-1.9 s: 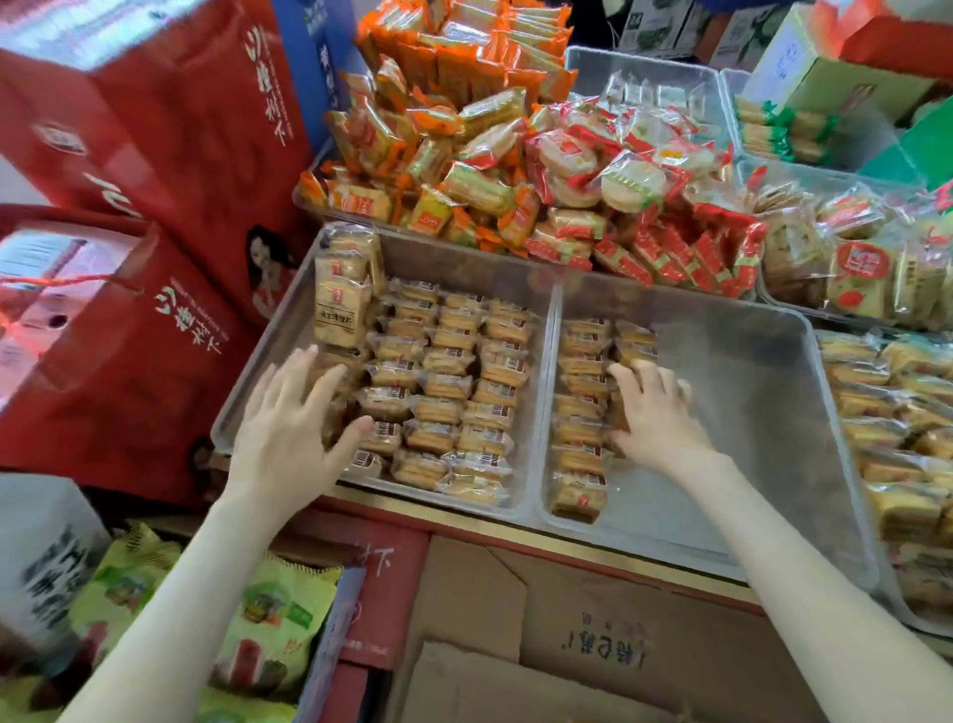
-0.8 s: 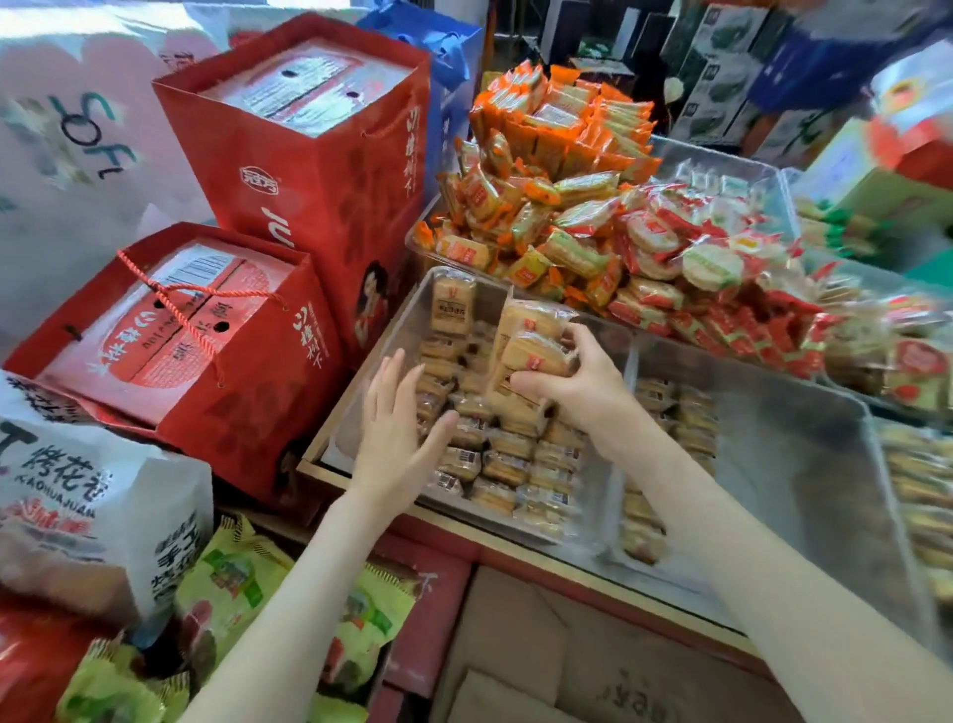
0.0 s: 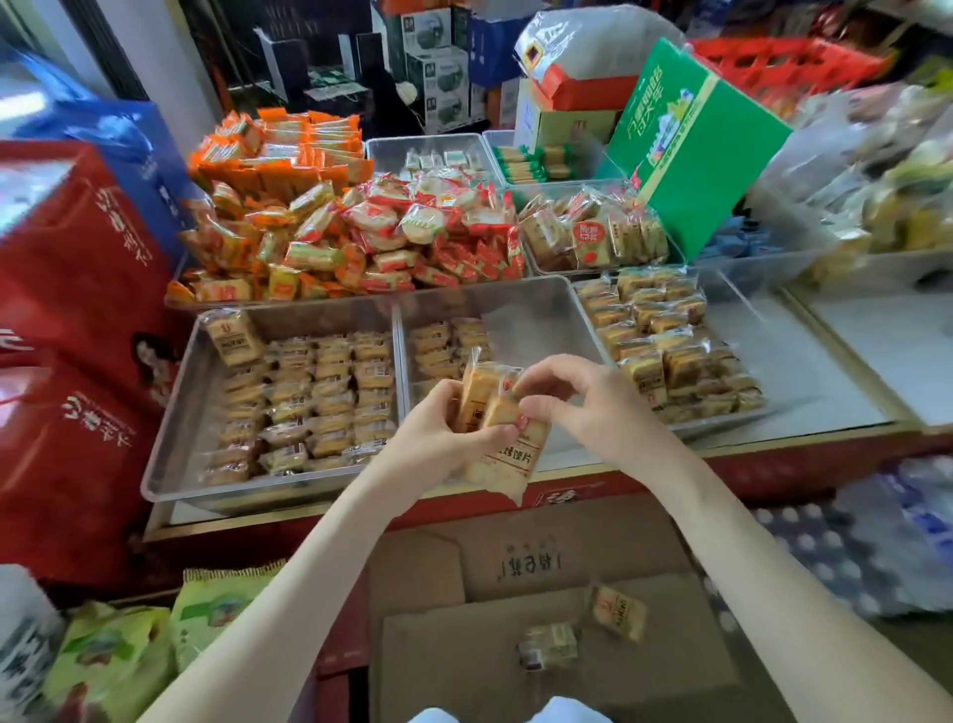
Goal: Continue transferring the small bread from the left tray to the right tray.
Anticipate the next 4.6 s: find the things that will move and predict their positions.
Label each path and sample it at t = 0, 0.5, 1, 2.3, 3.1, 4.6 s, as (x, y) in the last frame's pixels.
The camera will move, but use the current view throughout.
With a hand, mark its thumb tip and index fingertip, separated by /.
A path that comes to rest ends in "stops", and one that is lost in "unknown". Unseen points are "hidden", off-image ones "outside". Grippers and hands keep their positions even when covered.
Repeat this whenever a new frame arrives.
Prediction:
small wrapped bread pack: (511, 446) (497, 470) (478, 448) (479, 406) (512, 403) hidden
small wrapped bread pack: (479, 394) (464, 420) (435, 414) (427, 394) (369, 424) (484, 392)
left hand: (513, 432)/(488, 402) (504, 454)/(478, 424) (480, 426)/(452, 420) (416, 385)/(423, 392) (372, 424)/(369, 424) (437, 403)/(441, 405)
right hand: (520, 402)/(513, 394) (504, 398)/(502, 410) (481, 391)/(486, 375) (460, 405)/(461, 386) (490, 413)/(527, 374) (527, 363)/(518, 362)

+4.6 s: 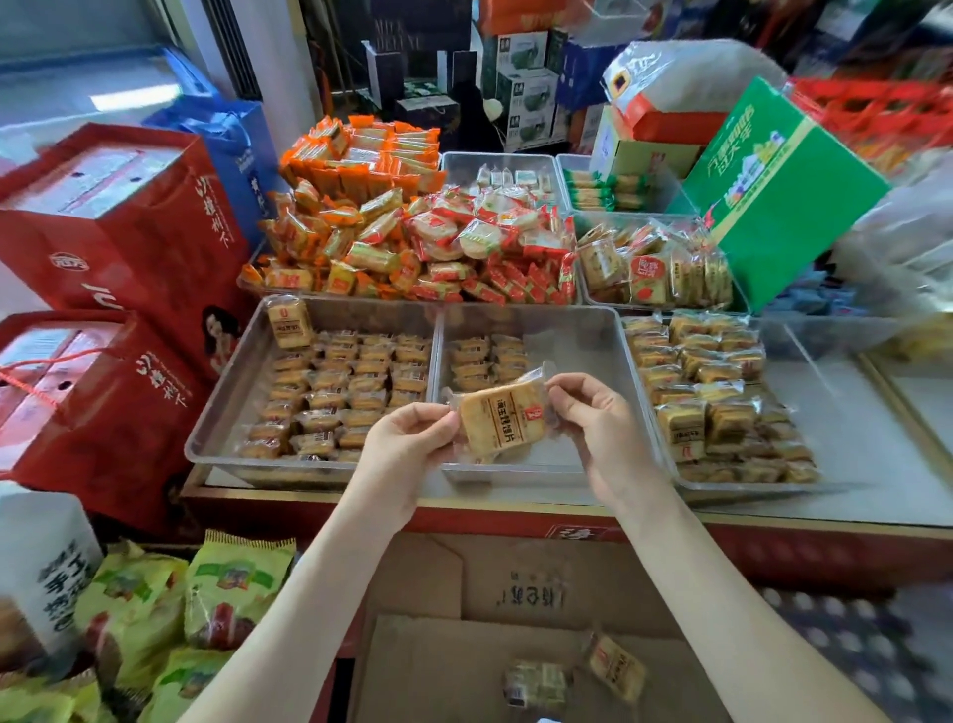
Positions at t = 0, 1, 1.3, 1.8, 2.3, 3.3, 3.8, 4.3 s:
small wrapped bread pack: (503, 416) (490, 411) (532, 443) (510, 446) (510, 446) (510, 446) (510, 446) hidden
small wrapped bread pack: (290, 322) (290, 322) (290, 322) (290, 322) (279, 327) (468, 366) (530, 388) (565, 383)
left hand: (455, 418)/(459, 421) (461, 414)/(463, 382) (379, 446)/(359, 441) (265, 397)/(235, 364) (266, 402)/(237, 359) (430, 373)/(422, 378) (474, 392)/(466, 394) (577, 403)/(560, 367)
right hand: (552, 394)/(542, 392) (519, 407)/(510, 386) (538, 443)/(527, 426) (414, 366)/(398, 323) (306, 344)/(288, 312) (509, 341)/(489, 339) (580, 364)/(574, 365) (588, 372)/(581, 374)

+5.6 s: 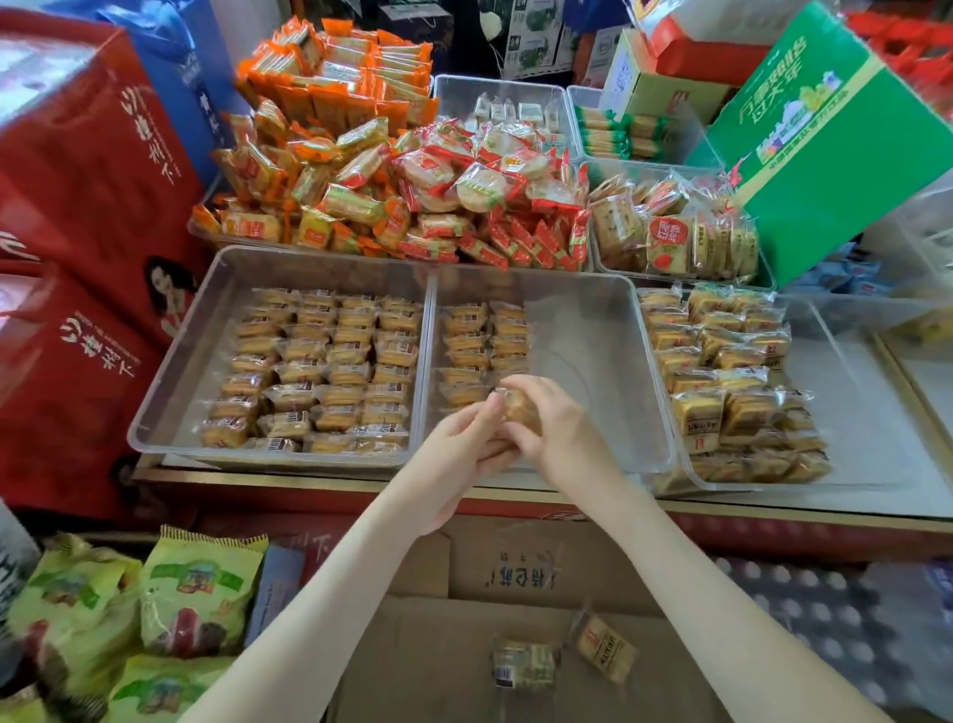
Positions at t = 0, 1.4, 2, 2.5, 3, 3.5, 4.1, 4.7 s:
small wrapped bread pack: (517, 408) hidden hidden hidden hidden hidden hidden (524, 441)
left hand: (508, 403)/(532, 411) (287, 410)/(254, 393) (288, 408)/(264, 382) (158, 395)/(133, 372) (154, 398)/(157, 377) (156, 398)/(163, 383) (166, 402)/(173, 391) (364, 403)/(313, 324)
right hand: (496, 421)/(499, 372) (374, 423)/(365, 360) (354, 444)/(317, 392) (244, 443)/(205, 394) (268, 445)/(252, 427) (293, 447)/(242, 448) (293, 423)/(238, 438) (373, 377)/(322, 321)

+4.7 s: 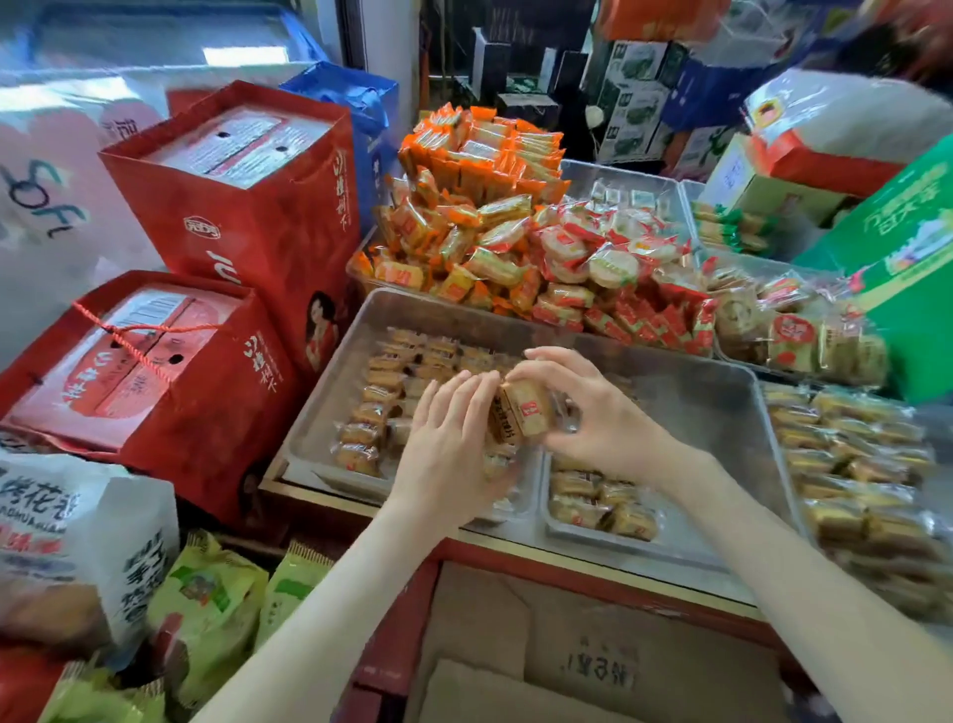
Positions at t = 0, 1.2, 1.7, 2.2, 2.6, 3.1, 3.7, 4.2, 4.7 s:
small wrapped bread pack: (529, 408) (868, 562) (776, 596) (776, 635) (756, 524) (759, 516) (868, 533) (696, 408) (666, 403)
small wrapped bread pack: (500, 419) (739, 534) (723, 563) (720, 597) (711, 580) (739, 592) (690, 492) (573, 409) (595, 438)
left hand: (522, 458)/(489, 376) (737, 514)/(719, 527) (787, 615)/(700, 547) (763, 655)/(712, 582) (739, 532)/(725, 538) (762, 532)/(743, 523) (690, 509)/(676, 484) (568, 411)/(568, 400) (594, 448)/(591, 429)
right hand: (536, 435)/(507, 377) (926, 523)/(838, 495) (808, 546)/(793, 549) (797, 545)/(799, 569) (804, 586)/(777, 551) (812, 591)/(835, 560) (913, 520)/(791, 466) (667, 406)/(706, 406) (653, 402)/(701, 391)

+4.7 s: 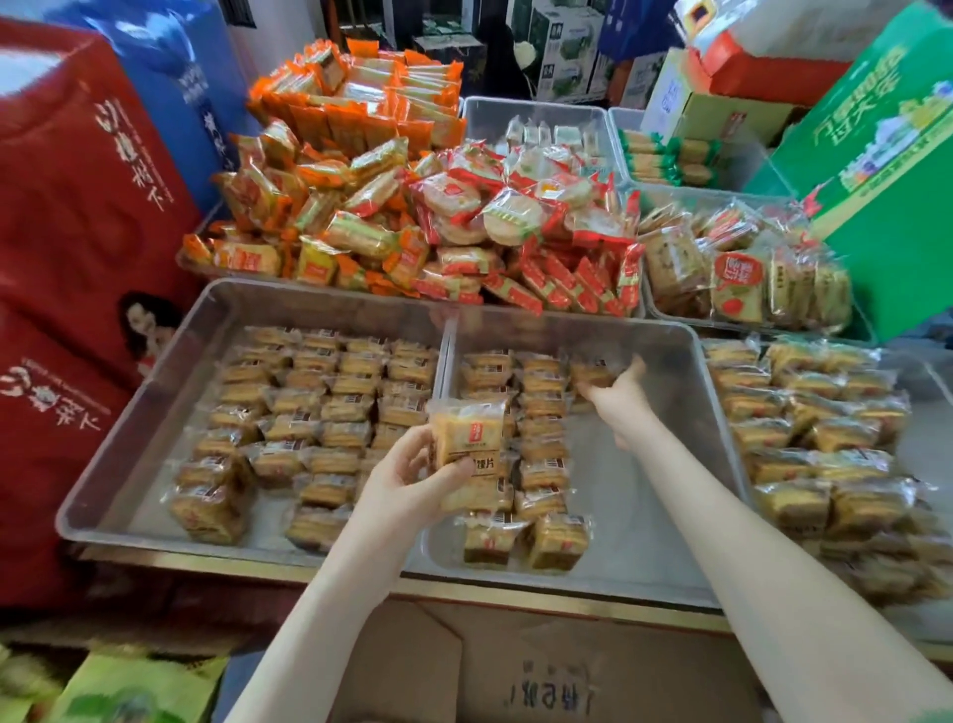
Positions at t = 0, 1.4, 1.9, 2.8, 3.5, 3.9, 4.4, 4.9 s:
small wrapped bread pack: (469, 452) (663, 614) (607, 571) (590, 404) (589, 413) stops
small wrapped bread pack: hidden hidden hidden hidden hidden hidden (203, 426) (530, 517)
small wrapped bread pack: hidden hidden hidden hidden hidden hidden (194, 387) (410, 454)
left hand: (472, 464)/(470, 437) (564, 600)/(528, 605) (482, 582)/(495, 591) (294, 550)/(274, 513) (175, 506)/(164, 464) (167, 505)/(162, 467) (178, 494)/(135, 417) (468, 619)/(496, 458)
right hand: (577, 378)/(634, 356) (747, 580)/(783, 622) (653, 665)/(694, 533) (601, 418)/(625, 368) (275, 473)/(273, 389) (289, 472)/(264, 425) (241, 446)/(196, 374) (478, 416)/(505, 299)

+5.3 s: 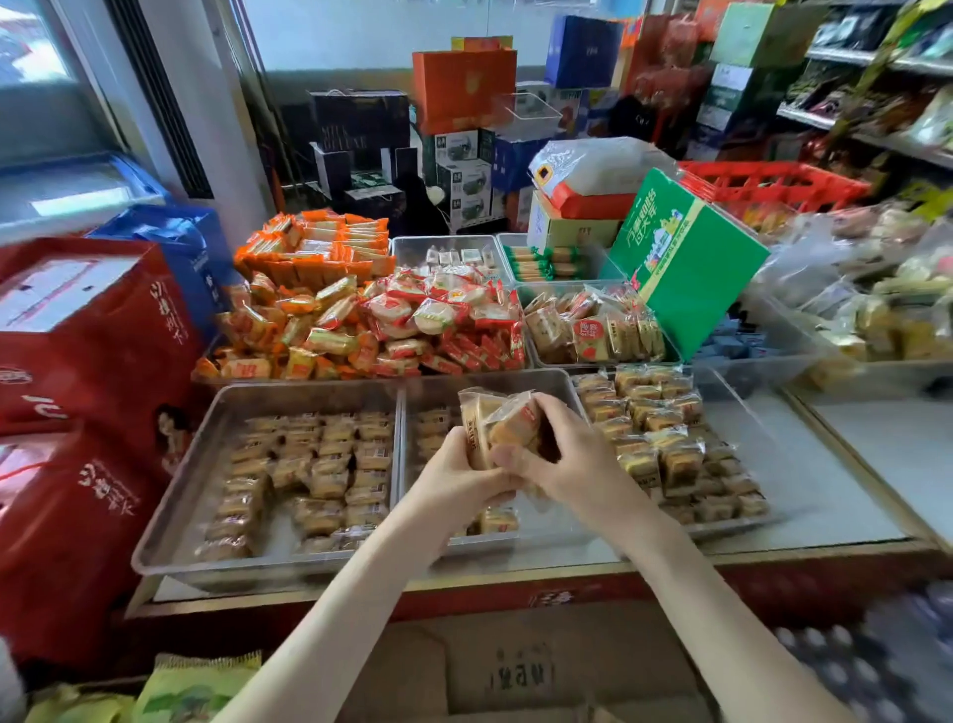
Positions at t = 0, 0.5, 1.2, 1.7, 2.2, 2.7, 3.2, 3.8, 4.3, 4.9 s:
small wrapped bread pack: (514, 426) (537, 438) (512, 523) (535, 549) (471, 463) (470, 449) (543, 427) (515, 443) (506, 436) hidden
small wrapped bread pack: (479, 420) (448, 480) (449, 515) (483, 524) (438, 488) (421, 460) (414, 470) (407, 500) (462, 498) (506, 438)
left hand: (537, 472)/(508, 440) (446, 492)/(448, 453) (468, 491)/(467, 501) (519, 548)/(508, 529) (473, 470)/(479, 476) (475, 462)/(436, 459) (424, 468)/(431, 466) (413, 511)/(410, 492) (463, 517)/(468, 491) (464, 442)/(465, 434)
right hand: (492, 443)/(508, 402) (518, 465)/(535, 400) (479, 491)/(495, 471) (526, 461)/(536, 500) (503, 487)/(503, 476) (507, 472)/(516, 432) (557, 418)/(533, 419) (512, 434)/(540, 431) (473, 495)/(453, 455) (548, 418)/(515, 408)

